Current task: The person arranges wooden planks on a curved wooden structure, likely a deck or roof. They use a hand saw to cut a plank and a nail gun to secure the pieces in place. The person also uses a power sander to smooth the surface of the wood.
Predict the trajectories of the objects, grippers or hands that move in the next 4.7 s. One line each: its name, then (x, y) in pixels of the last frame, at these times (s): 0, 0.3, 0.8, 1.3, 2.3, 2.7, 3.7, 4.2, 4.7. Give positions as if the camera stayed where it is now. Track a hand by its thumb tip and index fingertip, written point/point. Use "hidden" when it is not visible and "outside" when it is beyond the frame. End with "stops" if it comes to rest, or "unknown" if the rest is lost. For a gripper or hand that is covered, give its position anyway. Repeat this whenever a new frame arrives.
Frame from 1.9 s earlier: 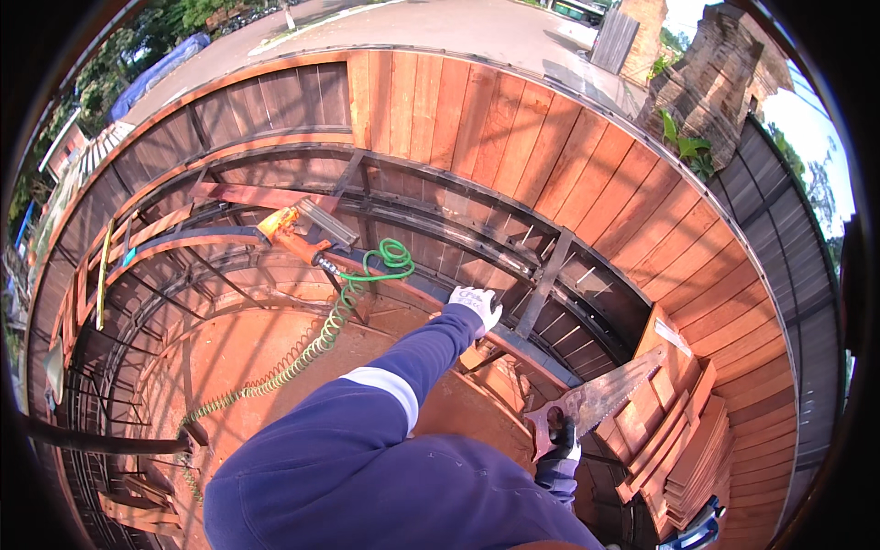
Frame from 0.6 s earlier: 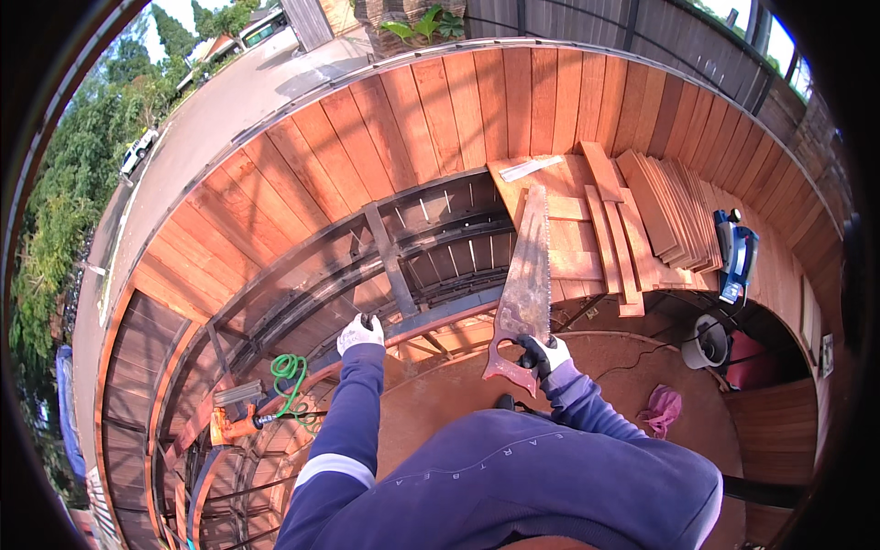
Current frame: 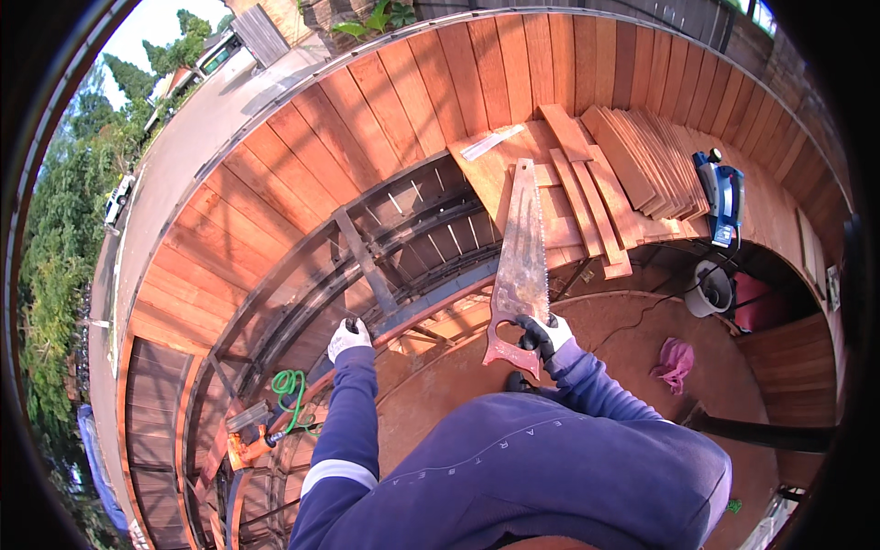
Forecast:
hand saw with reddish handle: (520, 268) (521, 269) (525, 272) (529, 271) (524, 263) (504, 263) (518, 264) (516, 256) (507, 245)
right hand: (520, 318)/(520, 325) (522, 322)/(520, 327) (527, 324)/(521, 323) (532, 322)/(528, 325) (529, 307)/(528, 310) (511, 307)/(514, 320) (528, 300)/(526, 316) (526, 291)/(524, 302) (514, 290)/(516, 299)

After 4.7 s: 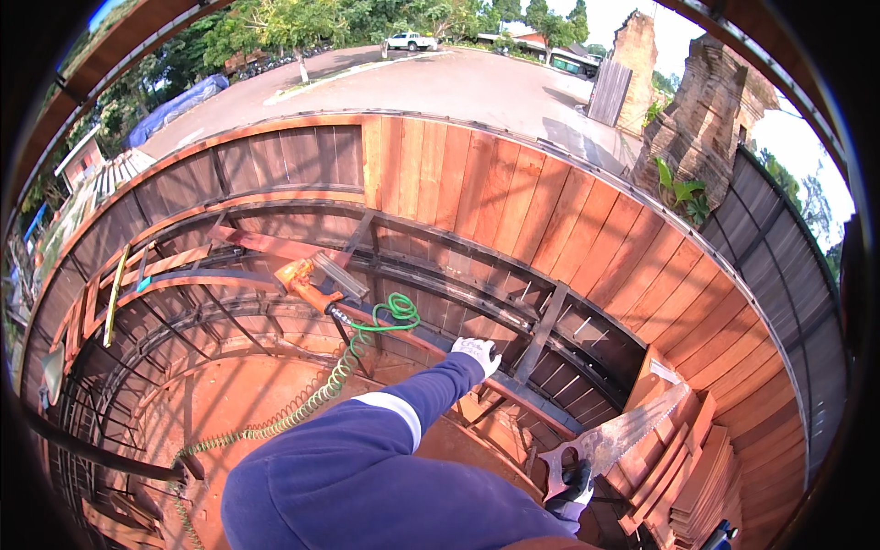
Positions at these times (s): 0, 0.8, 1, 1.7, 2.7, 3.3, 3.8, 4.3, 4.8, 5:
hand saw with reddish handle: (612, 440) (607, 435) (609, 439) (611, 438) (606, 438) (664, 452) (709, 528) hidden outside outside
left hand: (499, 357)/(489, 350) (499, 358)/(489, 353) (502, 360)/(492, 353) (505, 385)/(502, 371) (494, 394)/(503, 364) (580, 416)/(587, 385) (632, 460)/(639, 441) stops
right hand: (581, 465)/(571, 470) (579, 459)/(574, 452) (577, 461)/(573, 454) (556, 474)/(548, 467) (564, 457)/(558, 451) (606, 499)/(596, 492) (679, 544)/(671, 538) outside outside outside

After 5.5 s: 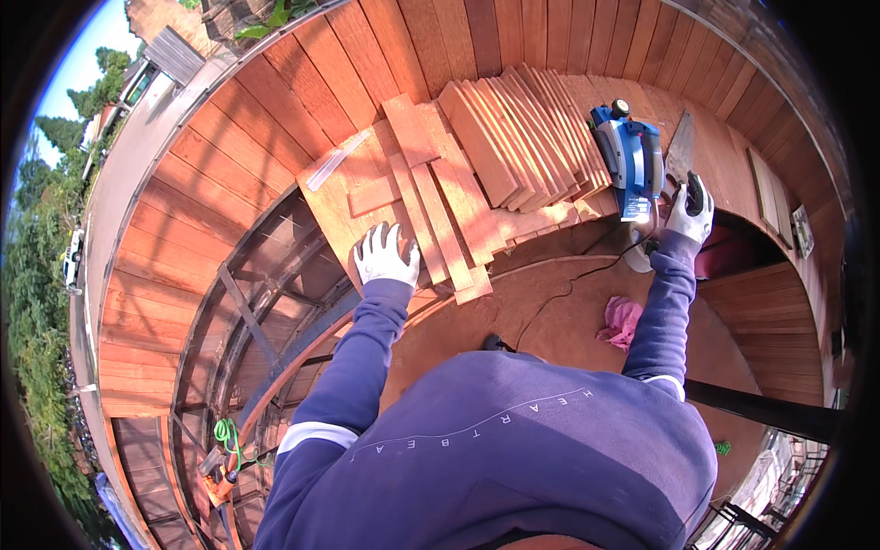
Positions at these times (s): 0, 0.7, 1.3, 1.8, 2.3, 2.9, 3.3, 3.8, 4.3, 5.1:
blue electric planer: (630, 158) (630, 158) (630, 158) (630, 158) (630, 158) (630, 158) (630, 158) (630, 153) (683, 235) (553, 514)
single wooden plank: (476, 143) (466, 138) (480, 165) (496, 292) (495, 289) (498, 296) stops
left hand: (411, 247)/(395, 228) (416, 241)/(397, 225) (419, 240)/(400, 222) (422, 241)/(406, 222) (427, 242)/(412, 221) (427, 245)/(413, 223) (424, 249)/(409, 227) (423, 251)/(408, 231) (424, 247)/(410, 226) (433, 242)/(418, 216)
right hand: (677, 183)/(686, 174) (488, 196)/(495, 165) (526, 216)/(532, 199) (543, 381)/(543, 347) (525, 376)/(529, 352) (554, 361)/(543, 329) (627, 253)/(643, 233) (637, 123)/(634, 122) (710, 211)/(715, 187) (588, 520)/(609, 494)

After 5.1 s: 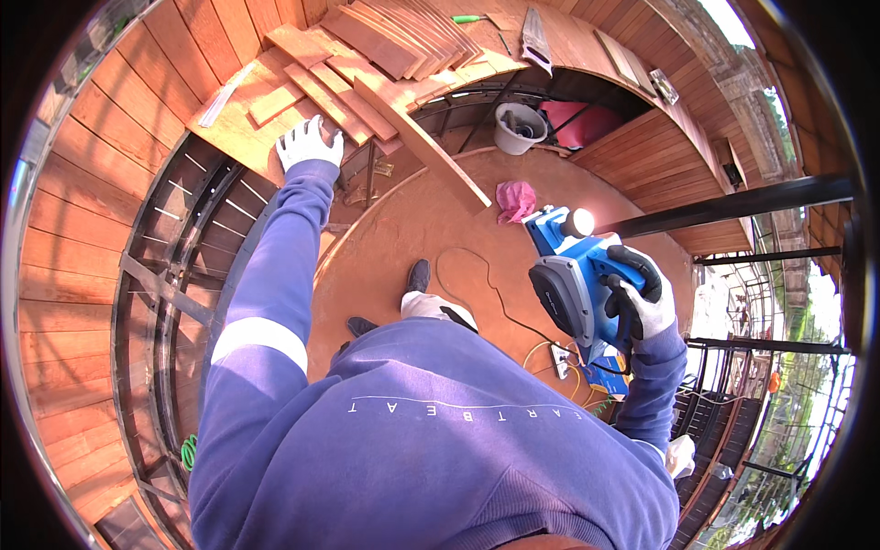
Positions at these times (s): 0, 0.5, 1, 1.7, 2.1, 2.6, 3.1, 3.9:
blue electric planer: (584, 286) (550, 291) (531, 323) hidden hidden hidden (530, 278) (504, 47)
left hand: (337, 134)/(317, 116) (328, 134)/(314, 120) (316, 135)/(304, 120) (315, 150)/(295, 124) (337, 153)/(312, 126) (346, 156)/(315, 126) (339, 159)/(313, 129) (341, 164)/(315, 133)
right hand: (615, 281)/(614, 252) (562, 285)/(565, 261) (529, 322)/(533, 319) unknown

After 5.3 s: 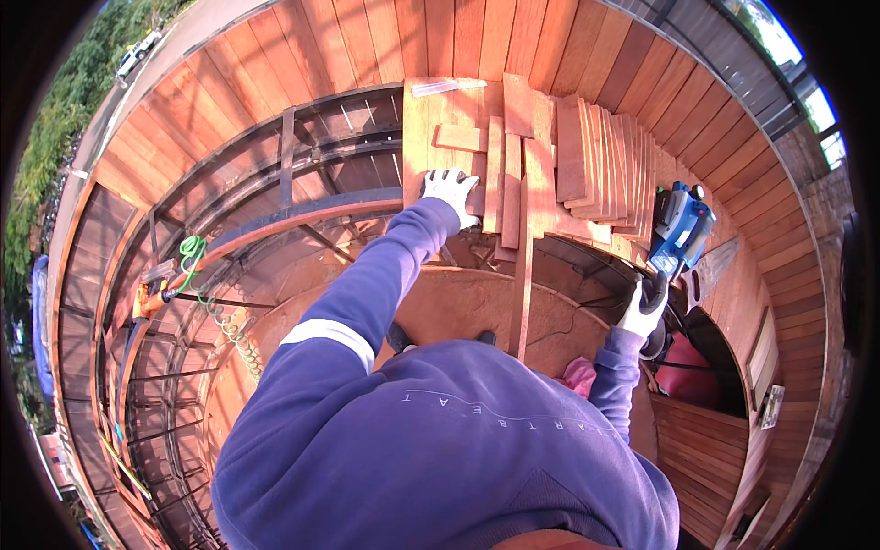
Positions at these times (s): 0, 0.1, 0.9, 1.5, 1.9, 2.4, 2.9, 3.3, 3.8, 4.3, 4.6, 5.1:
single wooden plank: (523, 275) (523, 275) (537, 266) (518, 245) (410, 256) (358, 251) (328, 264) (320, 267) (326, 264) stops
bundle of wooden boards and strips: (516, 165) (516, 165) (500, 146) (455, 121) (354, 160) (333, 167) (309, 175) stops
left hand: (473, 218)/(475, 181) (475, 217)/(478, 181) (466, 195)/(454, 159) (416, 164)/(405, 129) (342, 226)/(328, 189) (317, 227)/(310, 193) (297, 233)/(291, 200) (292, 235)/(287, 202) (290, 232)/(286, 200) (284, 234)/(277, 204) (288, 237)/(280, 198) (292, 229)/(282, 196)
right hand: (636, 277)/(660, 273) (577, 291)/(594, 276) (539, 313)/(519, 289) (528, 294)/(491, 287) (406, 295)/(405, 253) (343, 291)/(363, 247) (311, 301)/(335, 255) (298, 303)/(323, 263) (298, 297)/(327, 257) (305, 297)/(326, 267) (304, 311)/(330, 282) (309, 321)/(332, 292)

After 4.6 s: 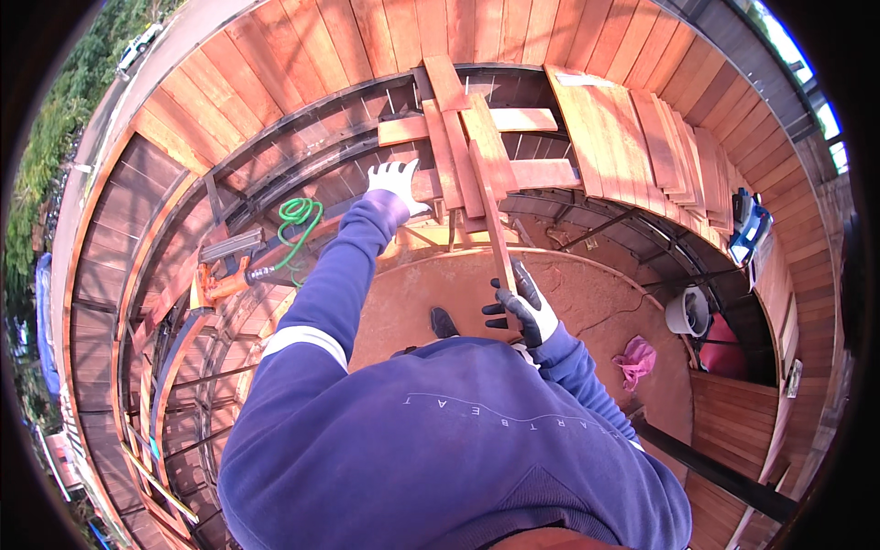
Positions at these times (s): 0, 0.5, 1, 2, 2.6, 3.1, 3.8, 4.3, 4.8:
left hand: (427, 208)/(413, 164) (430, 199)/(414, 162) (432, 199)/(413, 164) (443, 194)/(423, 161) (444, 199)/(424, 161) (385, 170)/(373, 157) (427, 340)/(417, 337) (440, 200)/(421, 150) (436, 193)/(415, 156)
right hand: (500, 288)/(509, 257) (496, 300)/(506, 269) (498, 298)/(507, 266) (504, 298)/(514, 265) (510, 294)/(519, 267) (556, 351)/(560, 346) (552, 379)/(550, 381) (554, 404)/(552, 406) (540, 423)/(539, 427)

